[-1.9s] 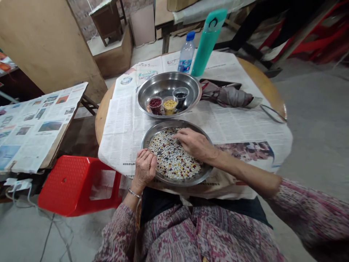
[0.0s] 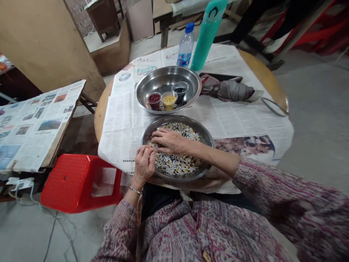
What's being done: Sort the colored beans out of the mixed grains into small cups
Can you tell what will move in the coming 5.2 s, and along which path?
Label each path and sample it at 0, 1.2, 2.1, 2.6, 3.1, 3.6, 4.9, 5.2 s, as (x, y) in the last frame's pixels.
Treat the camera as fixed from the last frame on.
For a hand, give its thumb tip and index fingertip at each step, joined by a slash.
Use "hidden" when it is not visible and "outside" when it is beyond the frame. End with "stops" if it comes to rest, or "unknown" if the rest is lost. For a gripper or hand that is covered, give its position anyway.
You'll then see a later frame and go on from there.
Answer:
left hand: (153, 152)/(157, 154) (153, 152)/(158, 155) (153, 153)/(158, 156) (154, 152)/(158, 156) (152, 152)/(155, 152) (154, 153)/(159, 156) (168, 162)/(163, 146) (171, 166)/(171, 157)
right hand: (158, 146)/(154, 144) (160, 159)/(155, 161) (176, 166)/(171, 170) (173, 143)/(170, 138) (160, 155)/(157, 153) (183, 150)/(176, 148) (192, 142)/(184, 139) (194, 143)/(184, 140)

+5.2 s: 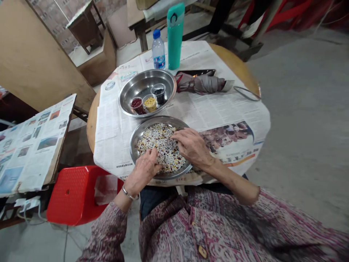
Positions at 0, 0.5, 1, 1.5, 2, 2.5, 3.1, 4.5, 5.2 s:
left hand: (161, 166)/(159, 158) (169, 143)/(172, 141) (180, 146)/(174, 129) (171, 153)/(171, 153) (173, 168)/(181, 162) (171, 145)/(173, 133) (184, 164)/(179, 140) (160, 147)/(155, 137) (176, 164)/(185, 162)
right hand: (178, 141)/(169, 140) (184, 141)/(172, 133) (185, 137)/(176, 133) (186, 135)/(177, 133) (186, 135)/(176, 133) stops

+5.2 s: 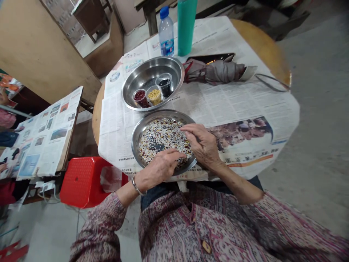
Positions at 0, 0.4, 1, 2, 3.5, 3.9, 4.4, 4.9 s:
left hand: (177, 160)/(187, 159) (172, 142)/(176, 138) (157, 152)/(158, 152) (187, 153)/(188, 133) (150, 153)/(155, 155) (162, 156)/(169, 145) (153, 133)/(157, 133) (177, 155)/(165, 131)
right hand: (187, 132)/(179, 131) (186, 133)/(179, 132) (186, 132)/(179, 132) (192, 131)/(179, 128) (194, 137)/(189, 144) (191, 136)/(183, 139) stops

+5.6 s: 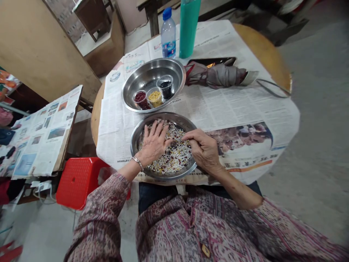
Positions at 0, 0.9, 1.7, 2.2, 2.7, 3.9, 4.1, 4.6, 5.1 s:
left hand: (172, 140)/(169, 126) (163, 140)/(166, 137) (161, 139)/(162, 134) (173, 154)/(180, 152) (156, 142)/(156, 140) (159, 158)/(154, 153) (165, 170)/(164, 157) (172, 137)/(176, 130) (182, 160)/(185, 158)

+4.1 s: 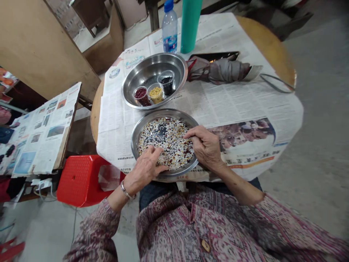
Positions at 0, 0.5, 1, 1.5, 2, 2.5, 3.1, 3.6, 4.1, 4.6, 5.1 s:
left hand: (166, 167)/(164, 154) (173, 133)/(177, 127) (182, 156)/(186, 155) (168, 139)/(168, 129) (169, 148)/(175, 150) (168, 164)/(171, 155) (154, 142)/(156, 139) (166, 138)/(172, 138) (172, 151)/(172, 146) (168, 133)/(170, 129) (168, 154)/(160, 144)

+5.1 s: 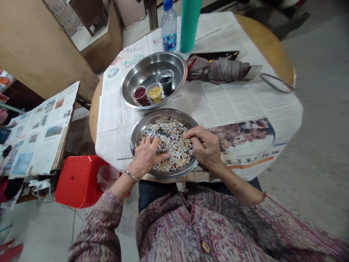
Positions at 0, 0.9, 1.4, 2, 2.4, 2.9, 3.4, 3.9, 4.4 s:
left hand: (168, 154)/(159, 144) (173, 136)/(166, 122) (180, 151)/(172, 127) (175, 146)/(172, 127) (176, 165)/(181, 141) (186, 163)/(183, 137) (155, 152)/(156, 149) (148, 153)/(151, 155) (148, 159)/(150, 162)
right hand: (193, 136)/(185, 141) (192, 136)/(184, 141) (192, 135)/(185, 140) (191, 135)/(183, 138) (191, 136)/(183, 138) (189, 137)/(181, 140) (171, 146)/(167, 140) (154, 144)/(153, 146) (156, 145)/(155, 148)

